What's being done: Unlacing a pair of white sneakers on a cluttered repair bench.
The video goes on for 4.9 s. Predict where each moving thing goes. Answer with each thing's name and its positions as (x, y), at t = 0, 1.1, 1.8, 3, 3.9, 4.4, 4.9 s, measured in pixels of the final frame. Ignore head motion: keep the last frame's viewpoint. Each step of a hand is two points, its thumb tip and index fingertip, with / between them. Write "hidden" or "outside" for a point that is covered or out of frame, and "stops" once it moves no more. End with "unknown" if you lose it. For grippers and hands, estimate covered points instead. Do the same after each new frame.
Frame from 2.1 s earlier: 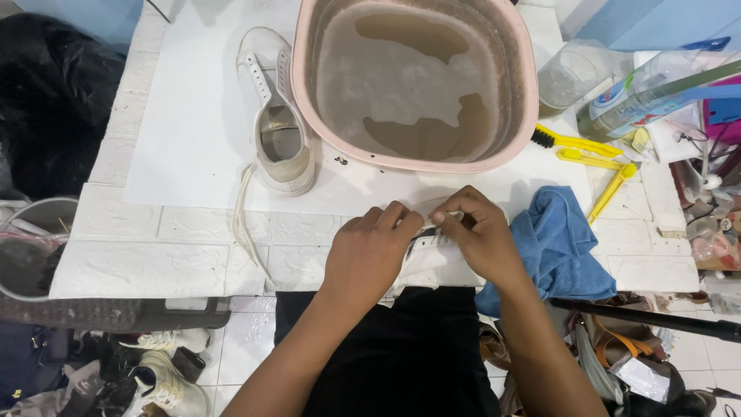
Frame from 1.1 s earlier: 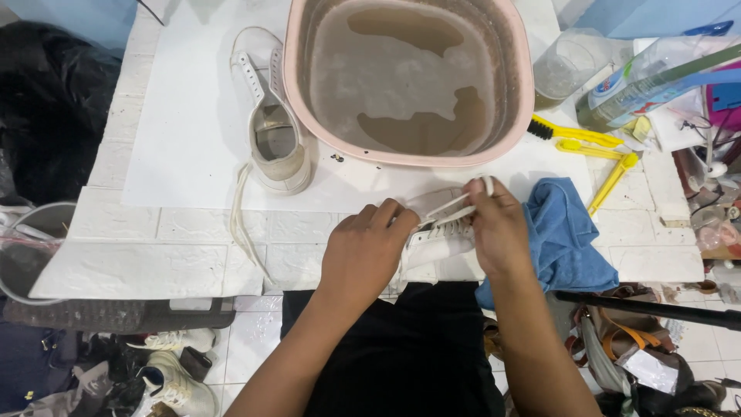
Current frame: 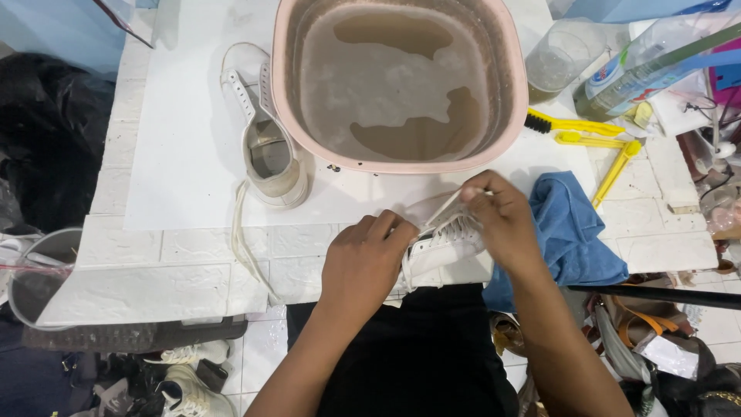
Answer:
white shoelace: (447, 218) (441, 231) (434, 237) (445, 227) (440, 228) (458, 221) (441, 227)
left hand: (399, 236)/(406, 244) (407, 227)/(406, 237) (439, 282)/(418, 227) (413, 250)/(417, 232) (419, 251)/(421, 232) stops
right hand: (468, 188)/(459, 194) (469, 292)/(453, 271) (437, 247)/(423, 232) (444, 221)/(447, 229) (439, 235)/(441, 232) (485, 219)/(493, 220) (434, 240)/(433, 240)

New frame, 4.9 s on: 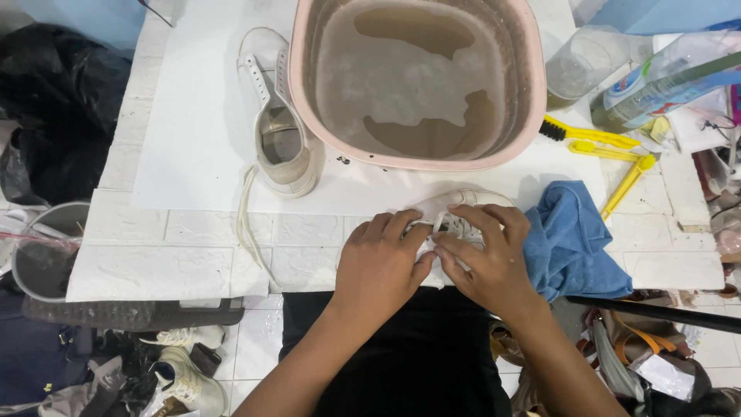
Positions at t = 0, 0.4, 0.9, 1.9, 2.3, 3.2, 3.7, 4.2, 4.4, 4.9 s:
white shoelace: (447, 227) (444, 229) (460, 228) (460, 221) (465, 237) (451, 234) (450, 228) (450, 230) (450, 230) (444, 240)
left hand: (425, 253)/(426, 231) (424, 256)/(427, 229) (425, 258)/(427, 237) (430, 252)/(423, 238) (427, 246)/(418, 231) (418, 225)/(419, 233) (415, 234)/(424, 235) (410, 252)/(426, 219) (415, 255)/(424, 223) (421, 259)/(432, 227)
right hand: (438, 240)/(438, 240) (448, 244)/(436, 254) (460, 238)/(464, 242) (448, 243)/(453, 245) (489, 283)/(493, 289) (472, 235)/(467, 230) (442, 254)/(443, 248) (425, 316)/(405, 306) (486, 247)/(479, 242) (459, 225)/(459, 221)

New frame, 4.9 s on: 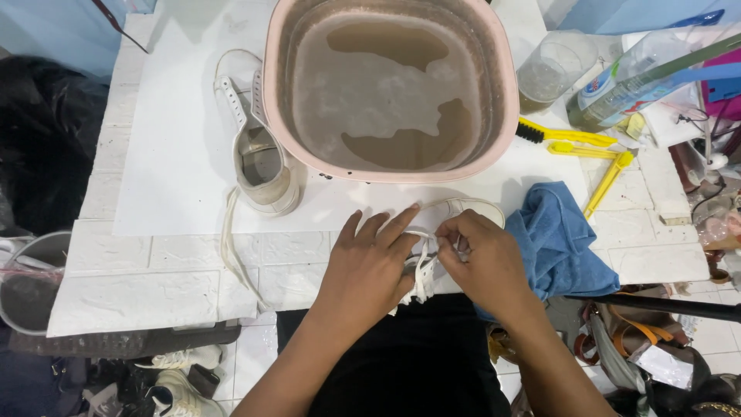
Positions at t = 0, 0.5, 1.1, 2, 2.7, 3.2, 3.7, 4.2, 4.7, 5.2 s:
white sneaker: (419, 249) (418, 249) (418, 246) (417, 256) (425, 263) (424, 264) (423, 266) stops
white shoelace: (426, 253) (425, 245) (427, 242) (442, 257) (448, 261) (443, 265) (438, 273) (459, 259) (485, 256) (484, 243)
left hand: (404, 274)/(414, 241) (395, 264)/(405, 251) (397, 259)/(413, 257) (409, 280)/(424, 274) (413, 285)/(431, 273) (414, 292)/(429, 273) (410, 296)/(425, 275) (410, 293)/(425, 274) (406, 300)/(432, 290) (407, 295)/(429, 284)
right hand: (440, 237)/(440, 233) (433, 247)/(435, 242) (441, 245)/(437, 238) (457, 255)/(456, 256) (469, 252)/(463, 251) (458, 246)/(453, 250) (440, 247)/(441, 255) (474, 244)/(479, 231) (544, 211)/(539, 221) (547, 231)/(543, 209)

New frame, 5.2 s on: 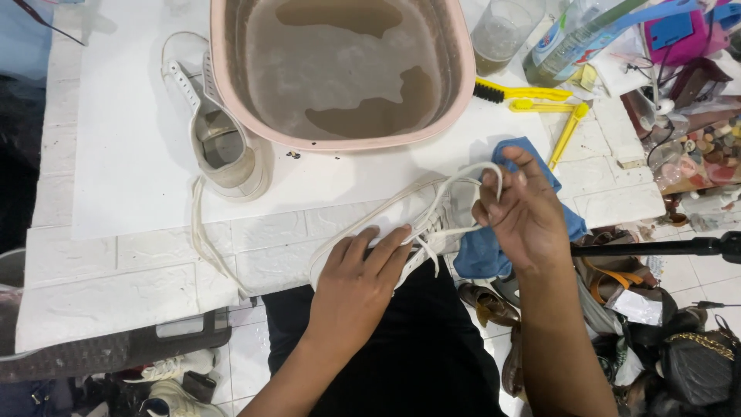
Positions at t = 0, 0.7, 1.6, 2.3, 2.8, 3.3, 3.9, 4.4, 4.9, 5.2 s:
white sneaker: (398, 231) (401, 234) (406, 236) (397, 221) (397, 216) (400, 214) (400, 222) (405, 218) stops
white shoelace: (454, 197) (483, 212) (503, 214) (414, 207) (412, 207) (411, 204) (424, 209) (401, 217) (343, 190) (328, 179)
left hand: (385, 256)/(405, 242) (395, 256)/(405, 246) (390, 256)/(404, 241) (379, 231)/(388, 221) (401, 245)/(395, 224) (402, 236)/(396, 223) (413, 244)/(412, 210) (383, 206)/(380, 195) (391, 229)/(381, 211) (408, 229)/(407, 205)
right hand: (511, 176)/(506, 157) (471, 200)/(530, 160) (552, 166)/(545, 177) (432, 226)/(426, 218) (412, 235)/(406, 239) (417, 214)/(410, 219) (428, 211)/(430, 214) (415, 225)/(413, 220) (414, 222)/(412, 222) (443, 224)/(447, 231)

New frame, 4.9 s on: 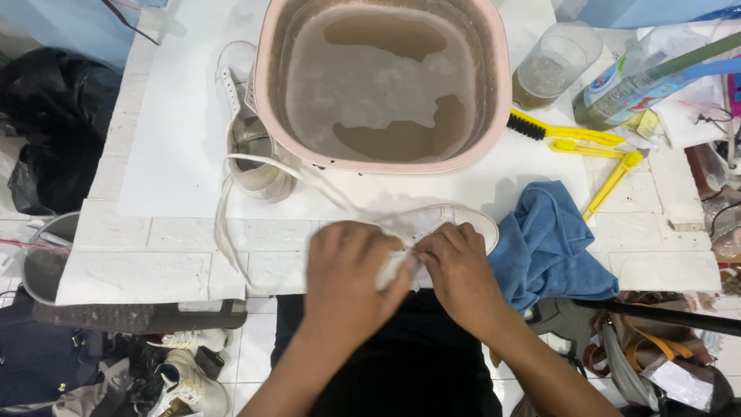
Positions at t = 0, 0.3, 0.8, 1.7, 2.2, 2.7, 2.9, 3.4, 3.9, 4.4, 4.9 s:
white shoelace: (353, 211) (340, 197) (388, 215) (440, 239) (441, 236) (434, 235) (465, 237) (431, 234) (425, 230) (438, 240) (440, 244)
left hand: (390, 258)/(383, 239) (412, 260)/(414, 235) (419, 267)/(413, 243) (414, 259)/(404, 252) (415, 262)/(403, 254) (418, 261)/(404, 256) (416, 258)/(402, 256) (417, 261)/(404, 266) (418, 260)/(407, 262) (417, 258)/(407, 266) (423, 261)/(411, 269)
right hand: (421, 252)/(419, 252) (446, 262)/(450, 270) (424, 254)/(427, 247) (499, 217)/(495, 230) (482, 229)/(484, 231) (429, 254)/(435, 254) (533, 215)/(544, 219) (465, 245)/(462, 237) (433, 252)/(438, 249) (458, 261)/(460, 261) (452, 266)/(459, 273)

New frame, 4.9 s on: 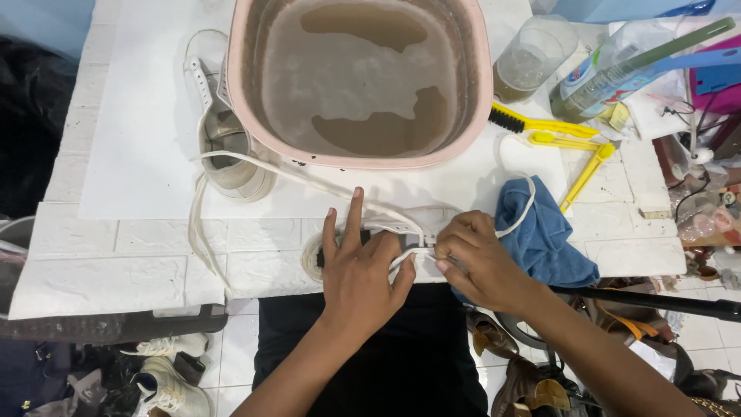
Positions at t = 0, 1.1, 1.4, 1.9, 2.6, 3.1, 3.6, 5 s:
white sneaker: (401, 244) (398, 235) (396, 233) (392, 228) (390, 230) (394, 231) stops
white shoelace: (424, 237) (424, 228) (424, 227) (436, 243) (433, 264) (435, 210) (426, 297) (439, 243)
left hand: (407, 256)/(396, 264) (412, 273)/(400, 280) (422, 276)/(403, 281) (417, 253)/(397, 268) (409, 245)/(393, 258) (415, 253)/(401, 264) (412, 261)/(399, 274) (403, 247)/(404, 232)
right hand: (437, 259)/(444, 266) (426, 258)/(434, 256) (431, 261)/(439, 267) (469, 327)/(477, 303) (467, 342)/(486, 358) (452, 264)/(452, 241) (442, 366)/(435, 341) (438, 239)/(438, 241)

